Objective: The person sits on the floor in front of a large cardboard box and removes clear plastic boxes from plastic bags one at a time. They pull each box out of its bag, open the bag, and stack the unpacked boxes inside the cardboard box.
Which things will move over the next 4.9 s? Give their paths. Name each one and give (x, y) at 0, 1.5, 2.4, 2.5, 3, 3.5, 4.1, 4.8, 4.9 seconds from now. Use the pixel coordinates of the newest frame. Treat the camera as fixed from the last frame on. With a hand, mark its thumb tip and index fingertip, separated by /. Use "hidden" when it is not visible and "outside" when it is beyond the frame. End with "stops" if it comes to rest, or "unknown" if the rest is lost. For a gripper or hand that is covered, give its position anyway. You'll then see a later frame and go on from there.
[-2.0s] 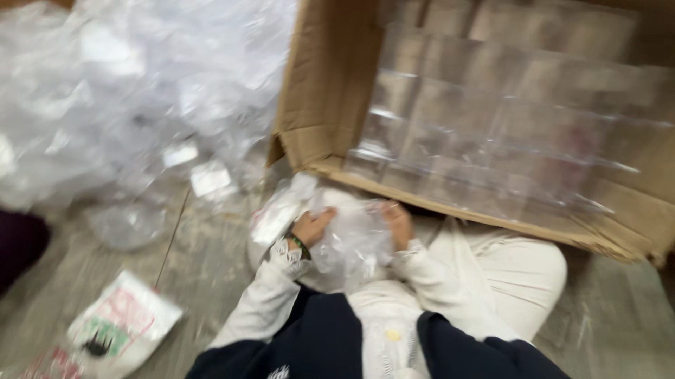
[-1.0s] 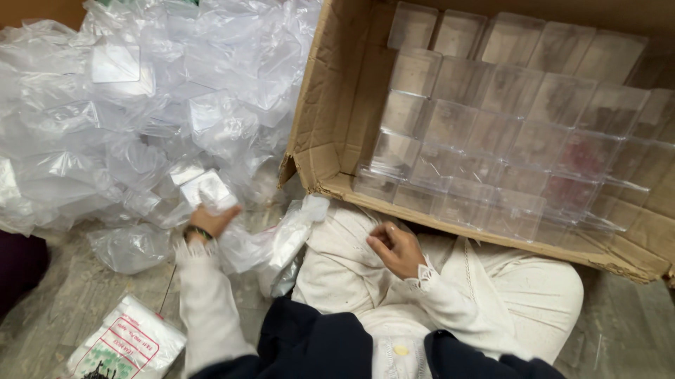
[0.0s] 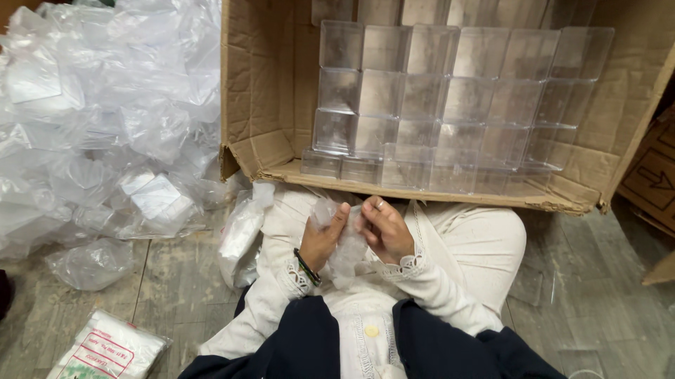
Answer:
bunch of clear plastic bags: (327, 219) (299, 269) (208, 245) (237, 225) (302, 215) (316, 199) (346, 197) (333, 174) (311, 180)
clear plastic bag: (350, 247) (333, 256) (149, 192) stops
clear plastic box: (406, 168) (329, 267) (137, 184) (141, 192) stops
clear plastic bag: hidden hidden hidden hidden (336, 237) (356, 226) (406, 239) (375, 220) (351, 228)
clear plastic box: (454, 172) (454, 172) (454, 172) (454, 172) (454, 172) (454, 172) (454, 172) (376, 198) (353, 207)
left hand: (343, 208)/(343, 224) (305, 244)/(297, 266) (179, 189)/(177, 191) (224, 193)/(235, 182) (300, 187)/(311, 167) (344, 201)/(343, 192) (369, 199)/(367, 212) (359, 185)/(363, 170) (334, 191)/(340, 178)
right hand: (368, 210)/(367, 213) (349, 200)/(344, 204) (330, 223)/(334, 222) (312, 222)/(316, 207) (335, 227)/(344, 201) (367, 197)/(363, 194) (465, 233)/(460, 221) (413, 198)/(409, 200) (386, 208)/(383, 207)

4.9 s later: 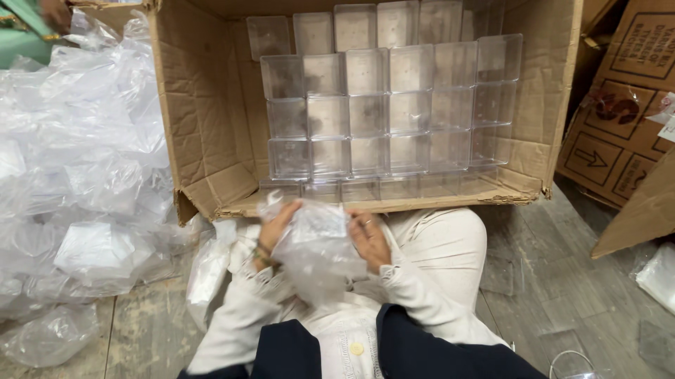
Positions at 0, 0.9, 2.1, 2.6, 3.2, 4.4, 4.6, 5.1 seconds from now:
bunch of clear plastic bags: (274, 208) (266, 298) (81, 289) (292, 285) (295, 265) (301, 259) (296, 256) (284, 258)
clear plastic bag: (319, 251) (292, 283) (73, 229) stops
clear plastic box: (320, 230) (288, 269) (68, 222) stops
clear plastic box: (367, 72) hidden (364, 70) (368, 70) (365, 74) (332, 177) (332, 184) (332, 184)
left hand: (300, 216)/(304, 202) (264, 263)/(269, 265) (65, 240)/(72, 247) (304, 280)/(304, 270) (310, 263)/(310, 258) (319, 259)/(323, 256) (316, 254)/(319, 251) (302, 257)/(304, 252)
right hand: (352, 225)/(349, 224) (310, 249)/(312, 257) (353, 93)/(374, 44) (359, 96)/(377, 47) (369, 97)/(378, 51) (340, 184)/(345, 149) (370, 101)/(395, 59) (389, 90)/(416, 54)

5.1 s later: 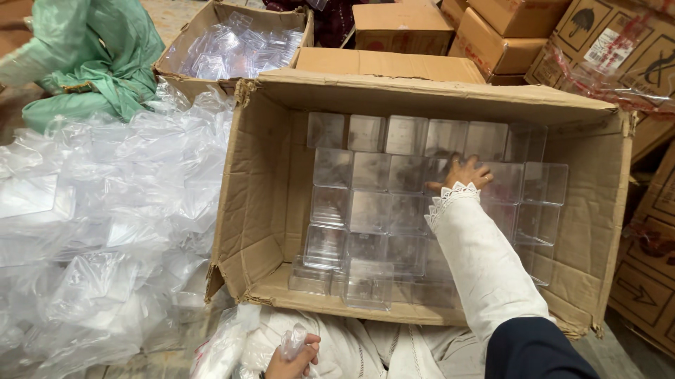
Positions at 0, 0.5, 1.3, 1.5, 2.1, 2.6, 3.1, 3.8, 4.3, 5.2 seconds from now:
bunch of clear plastic bags: (294, 345) (297, 341) (304, 313) (305, 315) (302, 313) (299, 317) (305, 259) (341, 227) (339, 213) (309, 284)
clear plastic box: (448, 177) (446, 228) (407, 290) stops
clear plastic box: (502, 182) (502, 182) (493, 180) (497, 177) (452, 294) stops
clear plastic box: (544, 183) (544, 183) (544, 183) (544, 183) (544, 183) (556, 222) (528, 270) (499, 297) stops
clear plastic box: hidden hidden hidden hidden (538, 224) (538, 224) (538, 224) (539, 224) (566, 222) (558, 291)
left hand: (314, 349)/(317, 342) (311, 334)/(313, 332) (318, 289)/(315, 287) (319, 288)/(315, 287) (317, 290)/(313, 287) (314, 292)/(310, 290) (327, 233)/(323, 230) (370, 215)/(350, 222) (362, 210)/(346, 213) (340, 294)/(318, 294)
right hand: (428, 188)/(458, 159) (425, 229)/(455, 199) (470, 178)/(505, 158) (477, 172)/(503, 153) (489, 235)/(527, 223) (526, 231)/(586, 213) (508, 258)/(544, 242) (515, 221)/(558, 213) (535, 228)/(591, 209) (543, 296)/(562, 286)

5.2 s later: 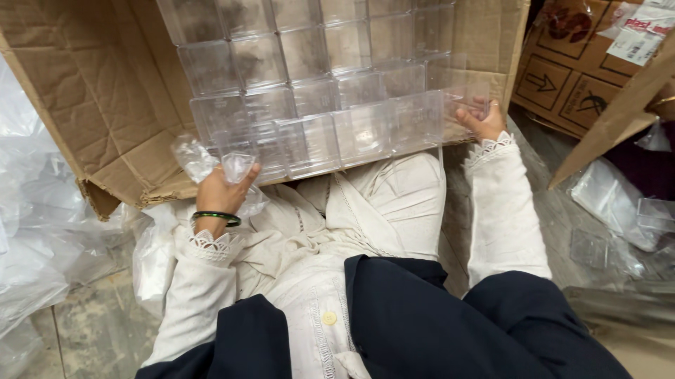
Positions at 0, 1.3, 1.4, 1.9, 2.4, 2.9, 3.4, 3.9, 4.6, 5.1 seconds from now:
bunch of clear plastic bags: (221, 166) (217, 188) (215, 186) (180, 172) (172, 186) (158, 183) (167, 189) (319, 110) (370, 65) (266, 205)
clear plastic box: (469, 100) (463, 112) (463, 112) (463, 112) (460, 116) (466, 113) (420, 171) (422, 171) (480, 118) (471, 155)
clear plastic box: hidden (230, 154) (230, 154) (234, 153) (198, 153) (186, 153) (228, 153) stops
left hand: (257, 166)/(239, 174) (245, 189)/(237, 179) (243, 188)/(234, 180) (257, 162)/(214, 156) (233, 173)/(225, 159) (224, 152)/(201, 146) (213, 150)/(197, 150) (379, 109)/(375, 93) (393, 71)/(371, 60) (300, 215)/(284, 202)
right hand: (457, 110)/(476, 95) (472, 110)/(471, 102) (475, 109)/(473, 103) (491, 105)/(482, 103) (473, 112)/(476, 104) (466, 121)/(498, 108) (427, 162)/(448, 151) (447, 166)/(443, 169) (511, 121)/(499, 124) (489, 141)/(483, 149)

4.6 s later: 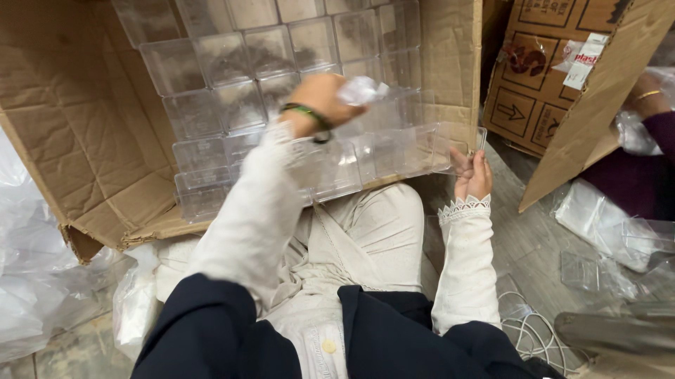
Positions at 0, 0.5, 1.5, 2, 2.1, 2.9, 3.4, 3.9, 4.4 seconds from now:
bunch of clear plastic bags: (343, 105) (247, 241) (209, 281) (211, 301) (210, 300) (219, 272) (210, 286) (173, 250) (180, 241)
clear plastic box: (456, 147) (449, 184) (239, 267) (237, 291) (237, 288) (243, 275) (231, 279) (210, 260) (203, 202)
left hand: (364, 110)/(344, 101) (279, 251)/(266, 237) (235, 283)/(235, 225) (240, 312)/(232, 247) (230, 309)/(223, 245) (221, 260)/(238, 233) (226, 283)/(212, 236) (195, 241)/(189, 229) (187, 202)/(175, 198)
right hand: (485, 149)/(474, 152) (466, 170)/(461, 177) (275, 285)/(278, 224) (276, 314)/(275, 244) (275, 310)/(275, 241) (265, 300)/(266, 232) (262, 305)/(247, 244) (238, 294)/(224, 242) (275, 258)/(274, 226)

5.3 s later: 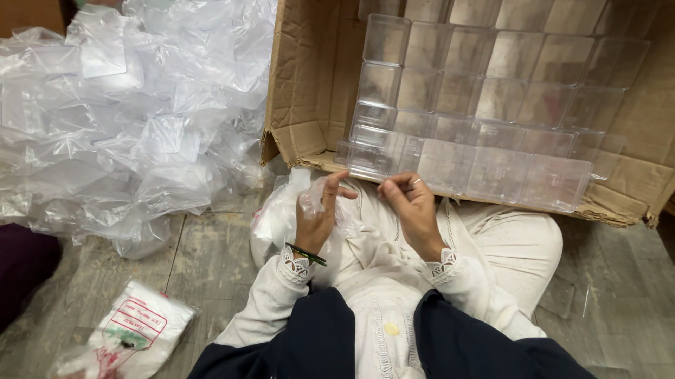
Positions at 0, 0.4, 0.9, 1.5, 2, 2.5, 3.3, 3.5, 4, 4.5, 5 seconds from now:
bunch of clear plastic bags: (320, 205) (310, 196) (322, 203) (314, 211) (343, 170) (327, 250) (323, 251) (325, 240) (316, 215) (295, 234) (184, 169)
clear plastic box: (374, 154) (374, 154) (374, 154) (374, 154) (375, 146) (343, 221) (437, 179) (442, 176) (374, 232) (342, 260) (185, 87)
clear plastic bag: hidden hidden (364, 228) (366, 239) (384, 162) (347, 237) (430, 176) (434, 174) (377, 238) (345, 253) (190, 88)
left hand: (332, 176)/(345, 169) (329, 174)/(352, 168) (359, 194)/(359, 190) (340, 209)/(360, 220) (358, 114)/(354, 118) (315, 204)/(319, 212) (306, 200)/(327, 204) (314, 185)/(325, 168) (328, 190)/(338, 200) (307, 215)/(325, 205) (206, 119)/(170, 99)
right hand: (384, 181)/(385, 176) (385, 183)/(381, 181) (384, 198)/(385, 190) (394, 198)/(393, 208) (400, 131)/(407, 141) (367, 207)/(358, 210) (388, 173)/(374, 177) (399, 160)/(384, 159) (385, 189)/(370, 188) (361, 194)/(350, 200) (361, 187)/(360, 183)

